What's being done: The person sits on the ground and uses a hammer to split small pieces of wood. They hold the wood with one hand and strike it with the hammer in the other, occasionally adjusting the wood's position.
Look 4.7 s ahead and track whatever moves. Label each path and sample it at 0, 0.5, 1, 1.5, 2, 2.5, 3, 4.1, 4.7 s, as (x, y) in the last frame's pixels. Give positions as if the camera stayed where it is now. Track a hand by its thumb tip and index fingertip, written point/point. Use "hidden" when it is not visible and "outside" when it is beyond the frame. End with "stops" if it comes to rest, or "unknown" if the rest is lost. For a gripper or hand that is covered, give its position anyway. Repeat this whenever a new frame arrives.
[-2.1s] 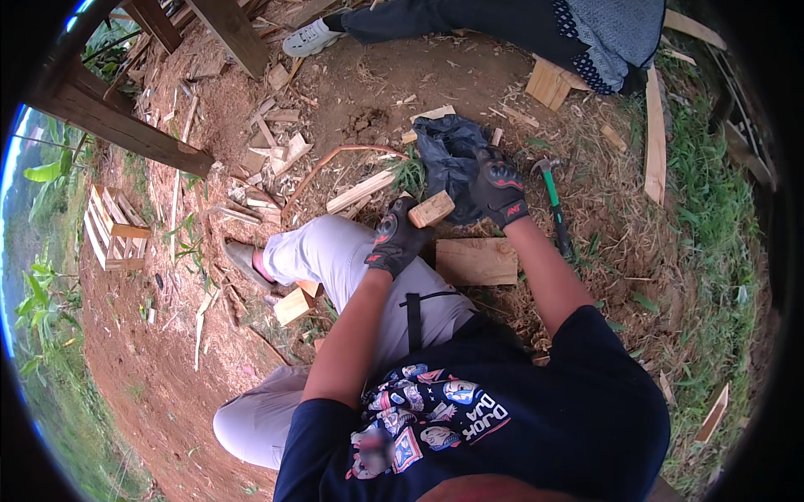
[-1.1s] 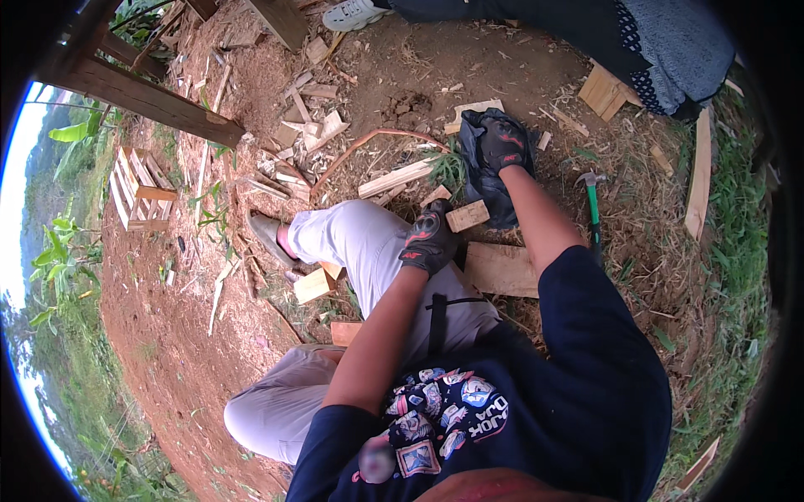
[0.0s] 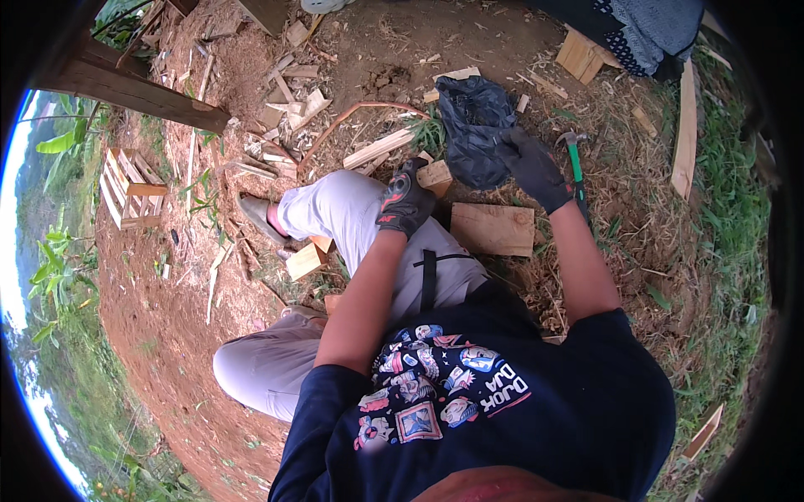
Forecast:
left hand: (433, 191)/(421, 162) (439, 192)/(430, 169) (438, 195)/(431, 170) stops
right hand: (501, 149)/(501, 141) (461, 175)/(458, 170) (451, 170)/(450, 164) (449, 172)/(447, 168) (448, 172)/(445, 167) (449, 171)/(447, 166) (450, 171)/(446, 167) (450, 185)/(442, 177) (571, 181)/(576, 173)

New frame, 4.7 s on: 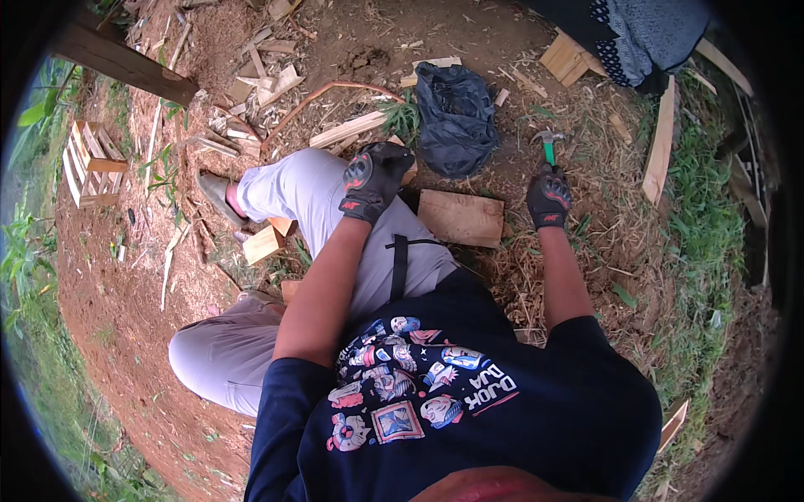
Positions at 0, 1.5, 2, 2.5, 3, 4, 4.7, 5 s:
green-handled claw hammer: (550, 168) (449, 188) (467, 181) (445, 191) (472, 175) (477, 178) (485, 170) (503, 128)
left hand: (410, 162)/(408, 156) (415, 161)/(409, 158) (409, 162)/(406, 154) (414, 161)/(408, 157) (407, 162)/(405, 157) (417, 182)/(401, 141) (398, 177)/(390, 141) (403, 174)/(393, 146)
right hand: (542, 178)/(547, 171) (473, 220)/(472, 188) (473, 219)/(475, 188) (468, 226)/(467, 195) (478, 216)/(481, 185) (483, 189)/(484, 194) (496, 176)/(493, 185) (488, 163)/(500, 148)

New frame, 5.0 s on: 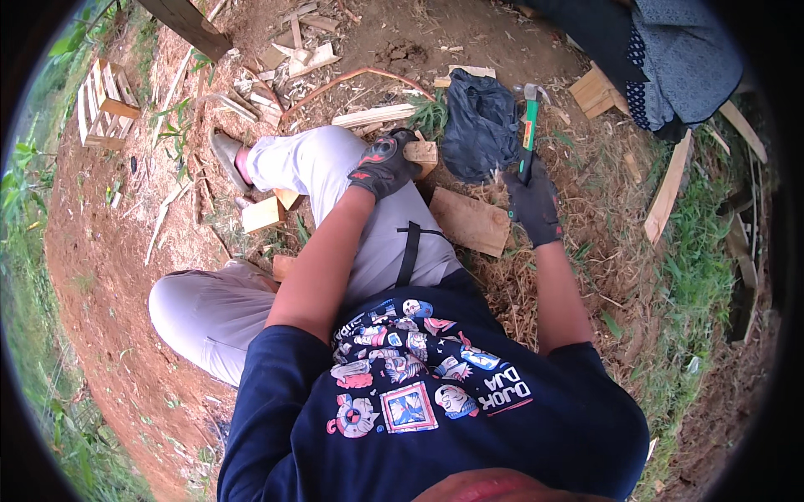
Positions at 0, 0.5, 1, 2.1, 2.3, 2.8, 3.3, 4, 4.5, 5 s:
green-handled claw hammer: (528, 141) (476, 168) (475, 169) (478, 166) (469, 172) (470, 173) (487, 168) (475, 177) (481, 163) (447, 128)
right hand: (505, 173)/(518, 160) (483, 202)/(491, 179) (476, 212)/(481, 189) (480, 215)/(490, 182) (478, 217)/(486, 188) (482, 211)/(487, 184) (489, 216)/(494, 186) (489, 216)/(492, 193) (476, 204)/(483, 178) (433, 154)/(436, 159)

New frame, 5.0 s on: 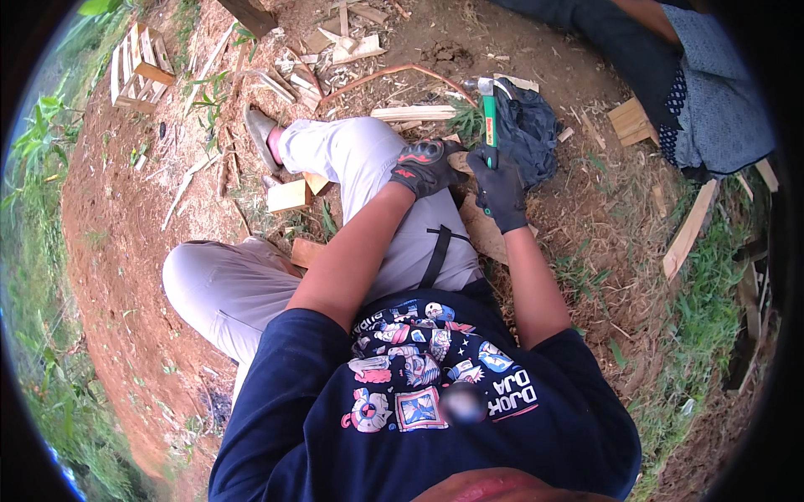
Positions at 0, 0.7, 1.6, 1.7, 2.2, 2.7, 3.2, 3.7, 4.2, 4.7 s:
green-handled claw hammer: (490, 136) (517, 143) (505, 188) (521, 182) (551, 177) (514, 183) (577, 171) (506, 196) (496, 194) (508, 181)
left hand: (466, 180)/(461, 153) (470, 175)/(465, 147) (472, 174)/(466, 146) (470, 171)/(464, 143) (467, 174)/(460, 148) (466, 174)/(459, 151) (465, 173)/(453, 149) (467, 172)/(458, 151) (466, 174)/(455, 146) (458, 168)/(443, 140)
right hand: (472, 159)/(475, 164) (513, 175)/(515, 164) (510, 226)/(520, 201) (518, 222)/(530, 196) (527, 212)/(539, 190) (516, 217)/(524, 207) (539, 207)/(545, 195) (511, 219)/(517, 217) (493, 218)/(500, 219) (506, 208)/(513, 210)

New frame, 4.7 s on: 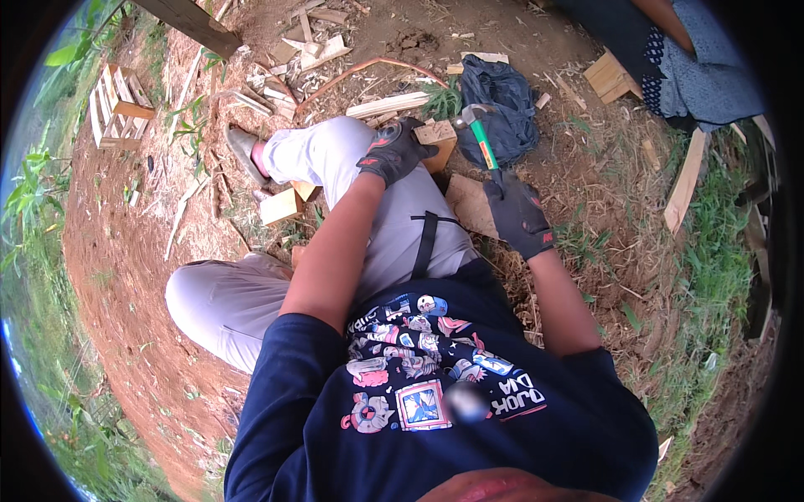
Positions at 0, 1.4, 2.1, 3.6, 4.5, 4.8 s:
green-handled claw hammer: (489, 157) (514, 173) (515, 172) (490, 137) (470, 146) (465, 157)
left hand: (437, 152)/(418, 127) (434, 142)/(416, 121) (389, 103)/(393, 115) (422, 141)/(411, 118) stops
right hand: (491, 184)/(499, 185) (507, 192)/(512, 193) (510, 191)/(515, 191) (493, 172)/(501, 149) (478, 177)/(482, 165) (477, 177)/(483, 166)

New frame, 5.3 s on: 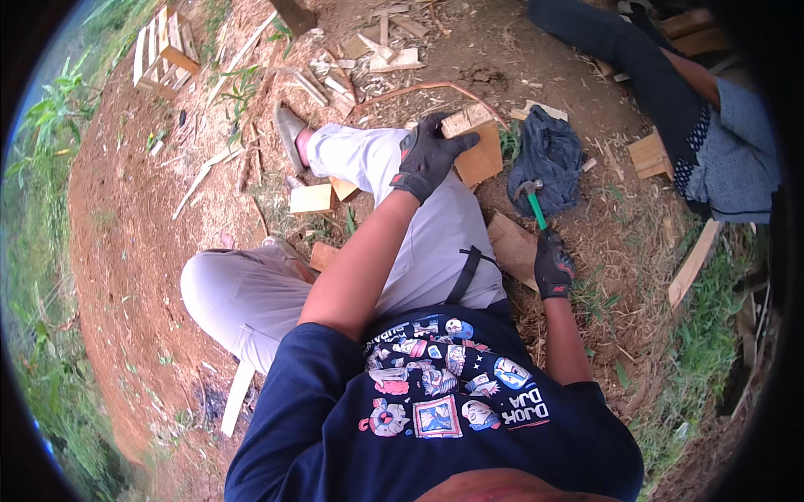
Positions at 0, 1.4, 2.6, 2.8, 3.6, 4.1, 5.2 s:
wooden block with nails in its end: (475, 142) (186, 195) (360, 118) (381, 124) (574, 208) (557, 225) (560, 220)
plain orange-tan wooden block: (313, 200) (304, 208) (527, 213) (533, 215) (593, 230) (615, 232) (605, 223)
left hand: (468, 138)/(444, 119) (174, 183)/(167, 193) (359, 130)/(349, 97) (378, 134)/(372, 96) (564, 220)/(569, 188) (549, 236)/(555, 210) (569, 241)/(568, 214)
right hand: (541, 234)/(546, 230) (313, 225)/(318, 193) (514, 229)/(555, 177) (528, 238)/(559, 184) (587, 237)/(608, 232) (613, 248)/(640, 225) (605, 242)/(625, 210)

